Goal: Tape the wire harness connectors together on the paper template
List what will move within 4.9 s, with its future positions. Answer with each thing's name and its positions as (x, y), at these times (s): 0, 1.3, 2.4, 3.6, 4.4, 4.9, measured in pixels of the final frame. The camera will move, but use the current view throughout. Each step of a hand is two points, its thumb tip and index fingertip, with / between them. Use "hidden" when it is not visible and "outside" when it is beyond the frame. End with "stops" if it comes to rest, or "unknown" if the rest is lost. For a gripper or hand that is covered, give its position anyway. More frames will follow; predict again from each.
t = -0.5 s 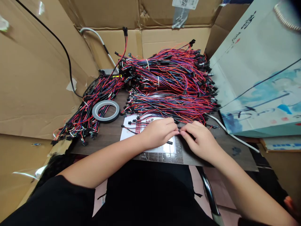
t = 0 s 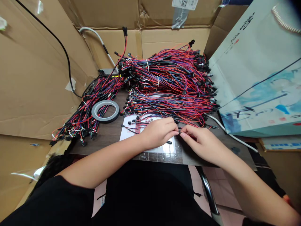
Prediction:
red and black wire harness: (178, 131) (179, 132) (167, 130) (164, 131) stops
left hand: (178, 133)/(176, 132) (179, 135)/(178, 134) (158, 130)/(158, 130) unknown

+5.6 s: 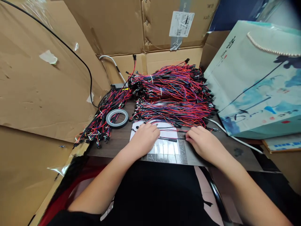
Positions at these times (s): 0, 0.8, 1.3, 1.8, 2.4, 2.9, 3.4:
red and black wire harness: (169, 137) (169, 136) (166, 132) (89, 92) hidden hidden hidden
left hand: (159, 135)/(157, 136) (157, 135)/(156, 136) (146, 133)/(147, 134) (89, 97)/(90, 98) (136, 113)/(137, 107) (141, 109)/(143, 106) (142, 111)/(143, 111)
right hand: (189, 138)/(189, 140) (186, 138)/(187, 139) (186, 141)/(184, 132) (189, 136)/(185, 128) (169, 120)/(170, 120) (171, 119)/(173, 120) (187, 118)/(195, 120)

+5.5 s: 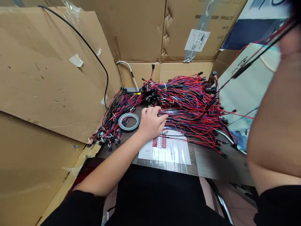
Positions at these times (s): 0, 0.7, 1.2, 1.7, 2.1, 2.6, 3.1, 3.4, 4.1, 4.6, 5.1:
red and black wire harness: hidden hidden (217, 83) (221, 92) (197, 75) (159, 74) (176, 126) (186, 140) (209, 138) (213, 136) (252, 115)
red and black wire harness: hidden hidden (227, 149) (226, 147) (225, 145) (269, 109) hidden hidden hidden hidden hidden
left hand: (167, 120)/(169, 117) (192, 120)/(199, 113) (208, 122)/(203, 121) (216, 103)/(211, 111) (206, 71)/(213, 83) (165, 86)/(159, 106) (168, 136)/(164, 143) (179, 148)/(173, 148) (182, 138)/(177, 148) (190, 146)/(187, 145) (188, 153)/(189, 121)

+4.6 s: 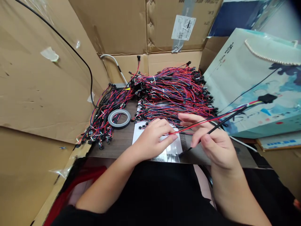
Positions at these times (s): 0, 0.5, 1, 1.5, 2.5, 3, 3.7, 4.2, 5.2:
roll of black tape: (119, 119) (119, 119) (119, 119) (119, 118) (164, 137) (167, 130) (169, 132) (158, 114) (155, 113)
red and black wire harness: (198, 124) (227, 99) (171, 142) (175, 142) hidden hidden hidden (168, 136) (168, 136)
left hand: (177, 136)/(175, 136) (171, 142)/(171, 111) (140, 136)/(141, 135) (128, 128)/(128, 124) (157, 147)/(161, 134) (157, 133)/(161, 130) (158, 133)/(160, 119) (165, 127)/(161, 125) (161, 121)/(165, 119)
right hand: (202, 137)/(192, 147) (209, 126)/(202, 136) (158, 145)/(157, 143) (189, 147)/(182, 143) (170, 141)/(166, 130) (168, 133)/(170, 126) (178, 134)/(173, 127) (168, 128)/(172, 123) (166, 127)/(171, 130)

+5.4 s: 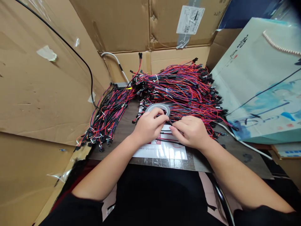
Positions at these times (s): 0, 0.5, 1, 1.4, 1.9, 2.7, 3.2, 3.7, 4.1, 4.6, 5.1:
roll of black tape: (158, 114) (158, 115) (158, 115) (157, 117) (157, 118) (149, 115) (112, 116) (114, 119) stops
small piece of black tape: hidden hidden hidden hidden hidden (171, 138) (164, 129) (164, 127) (165, 129) (162, 129) (168, 137)
left hand: (165, 122)/(168, 121) (167, 123)/(168, 121) (167, 124)/(169, 122) (167, 125)/(167, 124) (166, 124)/(166, 124) (160, 121)/(158, 120) (123, 121)/(123, 117) (130, 125)/(127, 121) (164, 130)/(164, 134) (161, 131)/(160, 138) (166, 138)/(168, 139)
right hand: (172, 128)/(175, 131) (174, 123)/(178, 123) (172, 125)/(176, 129) (171, 126)/(175, 129) (171, 128)/(177, 128) (173, 145)/(174, 143) (170, 141)/(157, 128) (172, 149)/(158, 124) (163, 151)/(160, 123) (170, 135)/(161, 122) (172, 139)/(170, 140)

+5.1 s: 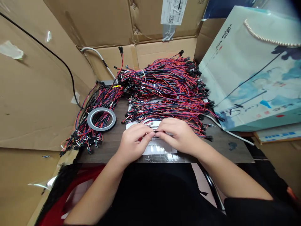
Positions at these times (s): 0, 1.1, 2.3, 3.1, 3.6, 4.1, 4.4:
red and black wire harness: (158, 136) (174, 143) (172, 136) (198, 136) (180, 139) (171, 139) (168, 137)
left hand: (153, 135)/(155, 136) (155, 143)/(158, 141) (205, 140)/(203, 137) (188, 138)/(187, 139) (163, 139)/(162, 139) (148, 140)/(148, 141) (147, 139)/(150, 138)
right hand: (158, 136)/(157, 136) (205, 144)/(202, 133) (210, 139)/(207, 127) (216, 141)/(220, 129) (213, 144)/(215, 133) (207, 141)/(208, 128) (205, 139)/(208, 124)

